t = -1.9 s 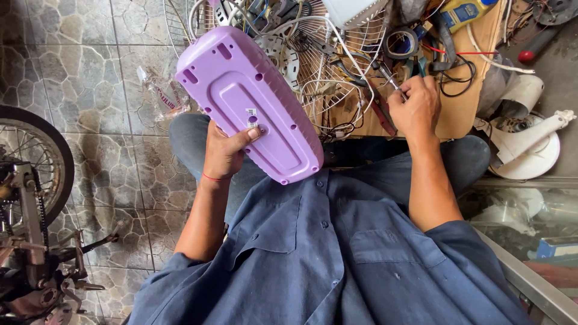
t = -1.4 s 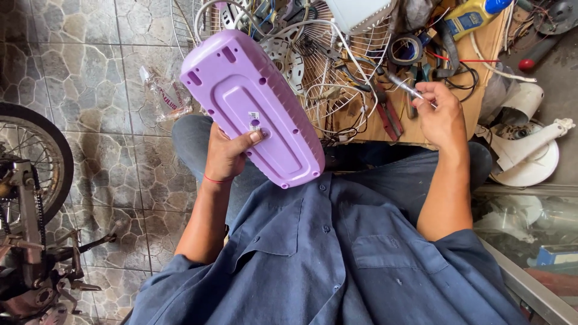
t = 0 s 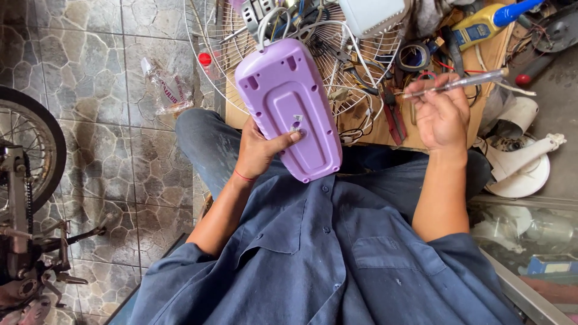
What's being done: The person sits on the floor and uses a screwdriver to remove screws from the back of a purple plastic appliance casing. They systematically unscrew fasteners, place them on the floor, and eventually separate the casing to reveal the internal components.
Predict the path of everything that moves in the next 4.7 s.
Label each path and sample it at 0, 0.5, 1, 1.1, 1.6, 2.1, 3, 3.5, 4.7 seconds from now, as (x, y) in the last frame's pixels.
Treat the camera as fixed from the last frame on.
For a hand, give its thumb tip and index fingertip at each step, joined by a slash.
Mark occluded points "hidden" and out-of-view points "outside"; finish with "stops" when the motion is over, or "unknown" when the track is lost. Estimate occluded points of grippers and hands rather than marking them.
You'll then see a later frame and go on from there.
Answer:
purple plastic fan base casing: (289, 110) (285, 109) (285, 109) (285, 108) (285, 105) (281, 101) (285, 103) (288, 100) (290, 101)
clear-handled screwdriver: (454, 85) (363, 38) (346, 39) (343, 40) (328, 41) (352, 40) (319, 76) (322, 76) (370, 83)
left hand: (301, 138)/(285, 112) (294, 133)/(277, 103) (292, 132)/(277, 105) (292, 132)/(278, 104) (293, 128)/(277, 103) (289, 122)/(276, 101) (300, 124)/(280, 99) (301, 121)/(281, 100) (305, 123)/(286, 102)
right hand: (428, 92)/(437, 85) (365, 45)/(362, 50) (338, 32)/(336, 52) (338, 31)/(335, 49) (334, 52)/(338, 53) (334, 66)/(330, 57) (312, 75)/(314, 72) (314, 71)/(316, 67) (355, 82)/(373, 73)

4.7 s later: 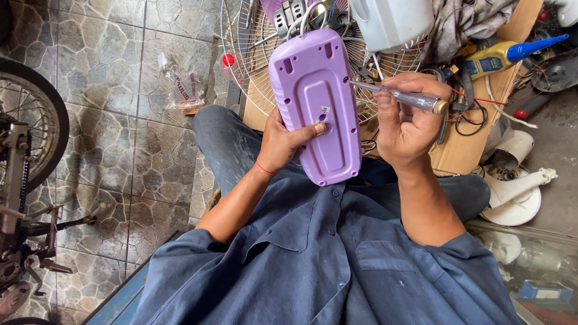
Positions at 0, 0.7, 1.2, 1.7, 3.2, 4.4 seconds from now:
purple plastic fan base casing: (316, 107) (316, 108) (316, 109) (319, 109) (343, 113) (343, 112)
clear-handled screwdriver: (402, 96) (391, 103) (380, 99) (369, 97) (409, 110) (411, 107)
left hand: (328, 129)/(311, 107) (327, 129)/(310, 106) (327, 130)/(310, 107) (325, 129)/(309, 105) (353, 133)/(329, 108) (350, 131)/(332, 103)
right hand: (388, 92)/(405, 86) (371, 98)/(385, 94) (375, 104)/(379, 95) (368, 105)/(381, 96) (417, 115)/(423, 101) (420, 120)/(431, 105)

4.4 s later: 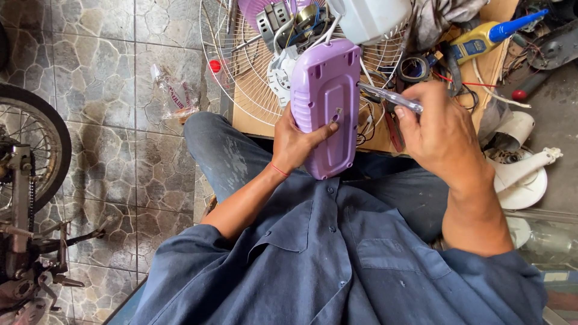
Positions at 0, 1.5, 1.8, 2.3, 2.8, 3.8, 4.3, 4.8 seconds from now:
clear-handled screwdriver: (392, 97) (376, 99) (374, 96) (384, 94) (380, 95) (386, 99) (372, 89) (369, 88)
left hand: (334, 127)/(315, 99) (335, 127)/(314, 104) (338, 127)/(316, 104) (338, 126)/(316, 103) (346, 128)/(318, 108) (342, 127)/(318, 108) stops
right hand: (401, 110)/(411, 93) (377, 111)/(386, 99) (392, 113)/(388, 98) (392, 105)/(389, 87) (395, 100)/(386, 95) (386, 114)/(378, 89) (389, 104)/(380, 92) (394, 107)/(379, 93)

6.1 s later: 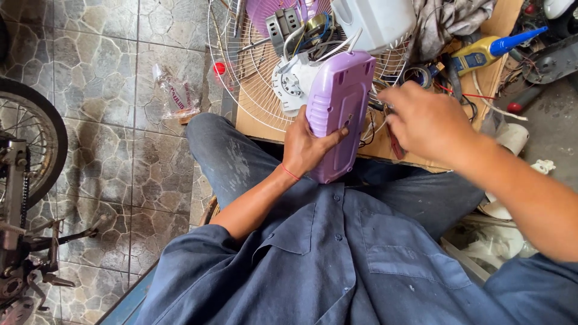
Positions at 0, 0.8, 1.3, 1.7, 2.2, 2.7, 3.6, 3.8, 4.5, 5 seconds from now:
clear-handled screwdriver: (379, 98) (384, 100) (383, 96) (376, 94) (375, 94) (376, 92) (407, 94) (402, 81) hidden hidden
left hand: (346, 132)/(319, 116) (347, 130)/(320, 114) (350, 129)/(321, 116) (349, 129)/(321, 115) (347, 130)/(319, 115) (349, 129)/(321, 114) (345, 129)/(319, 118) (347, 129)/(317, 118) (340, 120)/(308, 97) (349, 134)/(315, 107)
right hand: (391, 120)/(385, 97) (391, 107)/(383, 100) (393, 106)/(387, 102) (389, 109)/(380, 100) (389, 108)/(381, 98) (388, 107)/(380, 97) (415, 107)/(414, 104) (377, 103)/(386, 78) (345, 99)/(355, 79) (356, 88)/(360, 83)

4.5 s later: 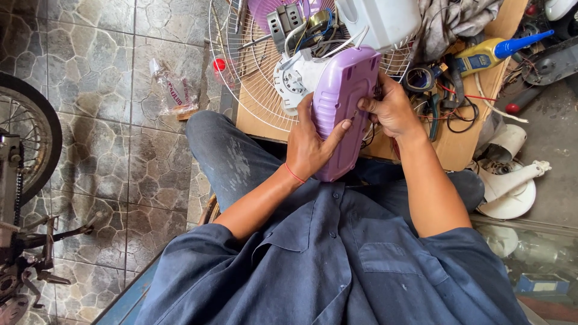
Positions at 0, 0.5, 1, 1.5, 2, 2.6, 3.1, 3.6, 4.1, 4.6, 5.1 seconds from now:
clear-handled screwdriver: hidden hidden hidden hidden hidden (392, 91) (368, 145) (387, 106) (407, 80) (403, 75) (394, 93)
small metal screw: hidden hidden hidden hidden hidden hidden (343, 132) (360, 106) (380, 84) (374, 84) (370, 90)
left hand: (345, 120)/(312, 96) (354, 134)/(319, 106) (354, 131)/(323, 112) (271, 79)/(270, 73) (253, 65)/(256, 68) (281, 81)/(280, 80) (347, 138)/(344, 142) (359, 124)/(315, 78) (365, 90)/(346, 51) (360, 94)/(347, 57) (354, 118)/(328, 80)
right hand: (350, 99)/(359, 79) (361, 88)/(365, 83) (355, 108)/(357, 91) (361, 101)/(360, 87) (364, 104)/(359, 87) (366, 103)/(375, 94) (348, 141)/(345, 133) (363, 108)/(361, 103) (387, 87)/(381, 84) (382, 89)/(377, 84) (377, 93)/(372, 88)

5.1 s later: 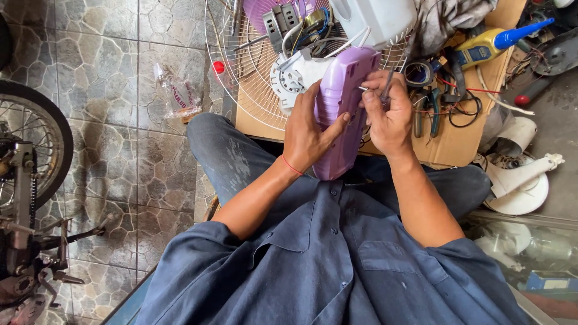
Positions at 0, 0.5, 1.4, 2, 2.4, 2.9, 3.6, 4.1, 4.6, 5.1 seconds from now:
purple plastic fan base casing: (344, 112) (328, 105) (299, 113) (294, 114) (310, 112) (321, 112) (330, 112) stops
clear-handled screwdriver: (387, 90) (346, 101) (366, 87) (357, 92) (336, 105) (313, 107) (359, 113) (356, 124) (344, 117) (340, 113)
small metal screw: (363, 88) (323, 103) (340, 91) (332, 95) (315, 108) hidden hidden hidden hidden hidden
left hand: (348, 116)/(321, 79) (322, 111)/(291, 78) (283, 118)/(255, 86) (276, 121)/(251, 91) (301, 116)/(274, 84) (312, 114)/(286, 81) (326, 116)/(297, 84) (328, 116)/(298, 83) (331, 117)/(301, 84) (333, 117)/(304, 84)
right hand: (370, 91)/(366, 86) (329, 103)/(327, 97) (351, 92)/(345, 87) (340, 98)/(335, 94) (322, 111)/(319, 106) (309, 109)/(309, 107) (365, 123)/(353, 98) (364, 129)/(354, 119) (368, 130)/(355, 125) (362, 125)/(350, 122)

